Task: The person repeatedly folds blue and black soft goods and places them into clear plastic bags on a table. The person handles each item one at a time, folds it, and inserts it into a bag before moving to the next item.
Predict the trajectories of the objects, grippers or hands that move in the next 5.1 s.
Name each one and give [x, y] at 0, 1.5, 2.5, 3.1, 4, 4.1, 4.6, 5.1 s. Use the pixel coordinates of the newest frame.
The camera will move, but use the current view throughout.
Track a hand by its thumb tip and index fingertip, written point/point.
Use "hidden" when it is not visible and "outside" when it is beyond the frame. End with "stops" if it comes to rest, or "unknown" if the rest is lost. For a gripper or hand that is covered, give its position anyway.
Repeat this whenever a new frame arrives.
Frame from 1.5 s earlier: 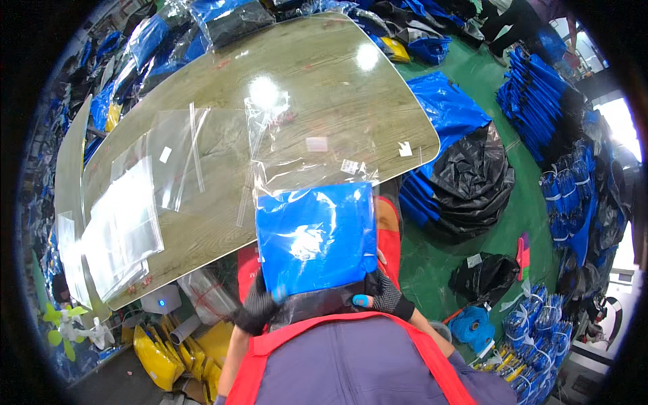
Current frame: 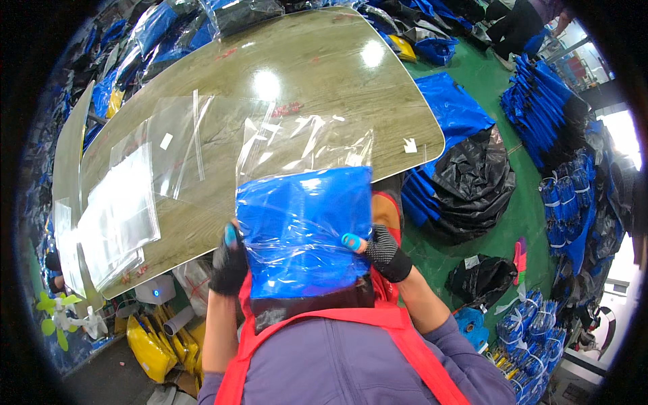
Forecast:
folded blue and black tarp bag: [306, 243] [307, 241] [312, 236] [293, 236] [303, 239] [306, 239] [291, 233] [296, 228]
clear plastic bag with label: [306, 197] [305, 222] [314, 243] [293, 246] [301, 251] [304, 251] [291, 243] [294, 242]
left hand: [254, 237]/[261, 224] [270, 240]/[273, 222] [219, 192]/[233, 168] [280, 217]/[280, 189] [273, 227]/[285, 203] [280, 226]/[289, 207] [254, 189]/[258, 174] [249, 194]/[243, 175]
right hand: [343, 229]/[339, 217] [343, 211]/[333, 205] [362, 148]/[346, 119] [292, 207]/[301, 176] [328, 208]/[338, 159] [330, 214]/[338, 164] [302, 207]/[309, 179] [346, 198]/[337, 184]

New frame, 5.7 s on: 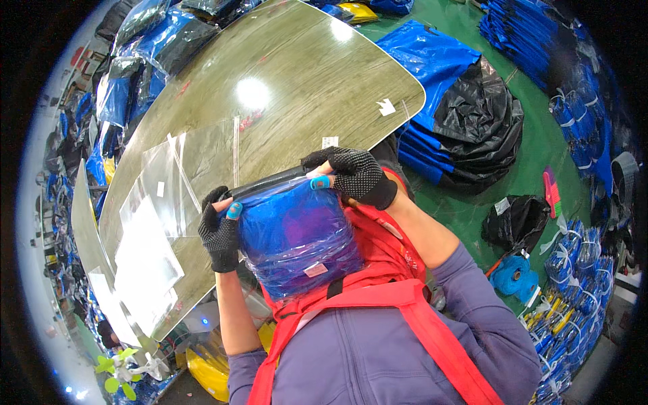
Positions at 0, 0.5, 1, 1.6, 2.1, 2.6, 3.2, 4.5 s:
folded blue and black tarp bag: [296, 233] [298, 233] [279, 190] [297, 241] [125, 174] [276, 216] [299, 228] [297, 228]
clear plastic bag with label: [297, 240] [295, 225] [270, 180] [297, 241] [113, 161] [261, 195] [287, 211] [295, 225]
thin peel-off adhesive liner strip: hidden hidden hidden hidden hidden hidden [228, 152] [281, 115]
left hand: [236, 205]/[232, 199] [212, 192]/[215, 198] [202, 135]/[201, 105] [237, 208]/[233, 198] [74, 229]/[81, 196] [143, 163]/[164, 164] [193, 168]/[213, 159] [241, 205]/[217, 187]
right hand: [318, 187]/[310, 176] [294, 143]/[301, 147] [255, 70]/[241, 76] [318, 158]/[325, 156] [211, 23]/[202, 16] [272, 51]/[277, 57] [221, 157]/[216, 152] [313, 167]/[295, 146]

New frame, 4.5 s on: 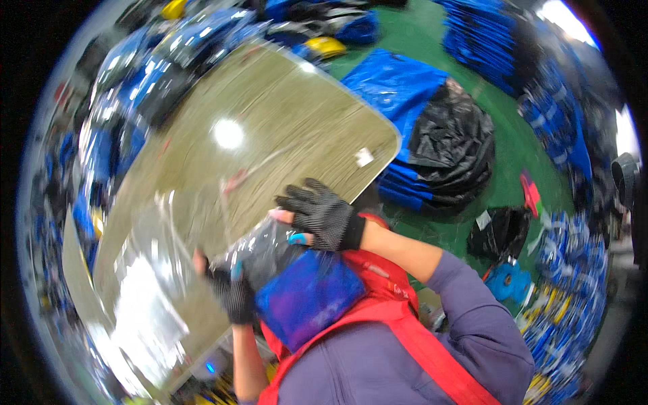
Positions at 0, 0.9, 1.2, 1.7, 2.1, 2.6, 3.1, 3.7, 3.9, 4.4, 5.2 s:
blue and black tarp bag with handles: [425, 116] [432, 42] [279, 121] [240, 225] [225, 216] [246, 209] [235, 238] [219, 252] [212, 256] [218, 210] [243, 235]
left hand: [237, 263]/[211, 247] [176, 164]/[193, 160] [118, 167]/[149, 153] [120, 248]/[124, 237] [121, 254]/[120, 248] [175, 236]/[147, 231] [195, 342]/[180, 338] [207, 369]/[200, 371] [233, 310]/[204, 290] [269, 159]/[263, 130] [180, 249]/[163, 222]
right hand: [302, 226]/[283, 206] [417, 60]/[419, 52] [330, 290]/[304, 312] [325, 104]/[347, 77] [316, 60]/[324, 49] [318, 63]/[322, 42] [384, 127]/[394, 113] [390, 137]/[398, 98] [309, 165]/[280, 126] [215, 93]/[219, 79] [268, 140]/[260, 115]

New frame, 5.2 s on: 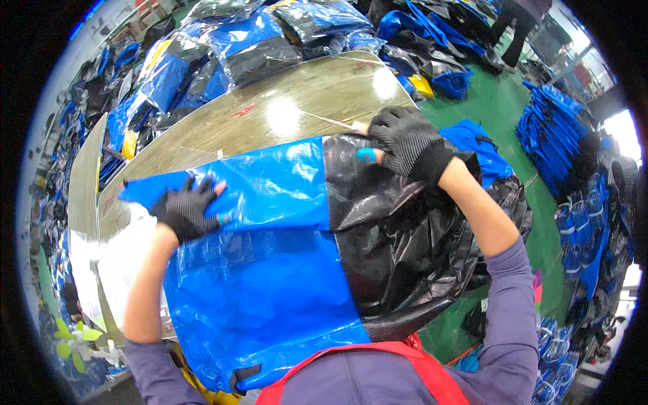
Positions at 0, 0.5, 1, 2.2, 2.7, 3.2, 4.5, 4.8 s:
blue and black tarp bag with handles: [314, 253] [312, 260] [325, 259] [310, 232] [328, 220] [335, 226] [333, 223] [345, 222]
left hand: [215, 221]/[208, 185] [189, 240]/[172, 212] [349, 218]/[360, 195] [177, 288]/[156, 272] [310, 235]/[306, 198] [348, 234]/[360, 209] [199, 229]/[179, 214] [332, 246]/[325, 204]
right hand: [368, 169]/[367, 138] [379, 200]/[381, 154] [412, 270]/[407, 224] [417, 213]/[420, 209] [407, 207]/[409, 191] [391, 290]/[387, 260] [397, 174]/[412, 178] [391, 182]/[396, 163]

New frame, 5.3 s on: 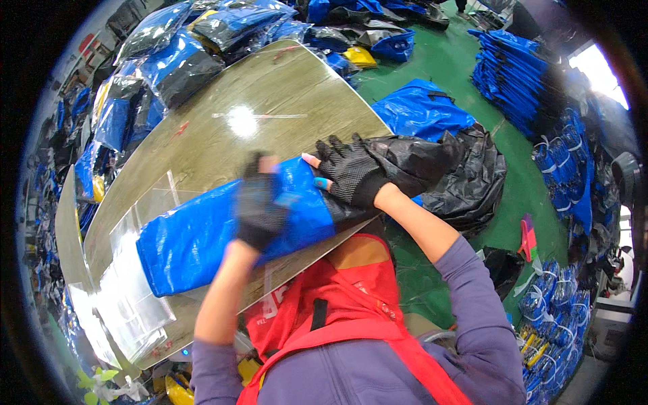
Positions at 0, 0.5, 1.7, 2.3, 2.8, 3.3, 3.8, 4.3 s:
blue and black tarp bag with handles: [299, 200] [300, 207] [256, 234] [240, 238] [299, 204] [298, 196] [351, 208] [338, 258]
left hand: [275, 197]/[259, 166] [357, 210]/[328, 164] [175, 264]/[158, 264] [148, 259]/[155, 240] [329, 213]/[336, 183] [317, 160]/[321, 143] [325, 231]/[308, 209] [347, 198]/[342, 187]
right hand: [319, 183]/[312, 153] [441, 156]/[430, 151] [238, 234]/[232, 199] [254, 254]/[243, 236] [277, 269]/[270, 256] [331, 245]/[328, 200] [386, 231]/[381, 213] [374, 251]/[362, 230]

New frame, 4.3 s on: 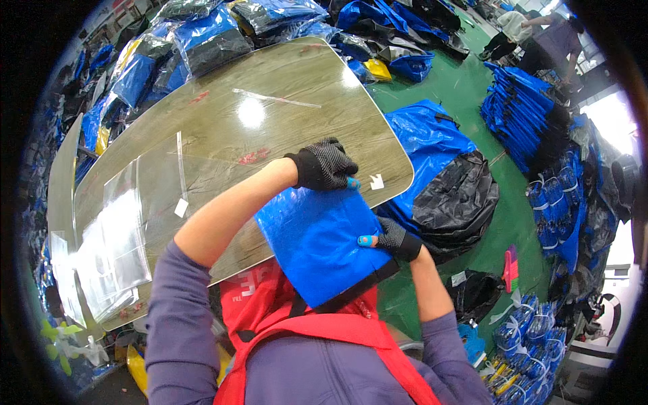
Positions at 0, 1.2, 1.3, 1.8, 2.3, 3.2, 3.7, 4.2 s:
blue and black tarp bag with handles: [326, 243] [338, 237] [302, 247] [252, 278] [257, 275] [270, 277] [291, 276] [290, 269]
clear plastic bag with label: [208, 197] [191, 211] [181, 211] [177, 202] [185, 189] [237, 203] [262, 216] [267, 214]
left hand: [345, 186]/[342, 177] [249, 219]/[244, 216] [243, 218]/[240, 213] [229, 244]/[224, 234] [230, 241]/[225, 230] [252, 307]/[242, 272] [252, 284]/[251, 256] [230, 277]/[229, 265]
right hand: [363, 241]/[353, 223] [368, 229]/[366, 214] [331, 246]/[330, 226] [276, 199]/[279, 202] [275, 221]/[288, 210] [296, 297]/[307, 248] [322, 271]/[315, 251] [334, 302]/[328, 284]

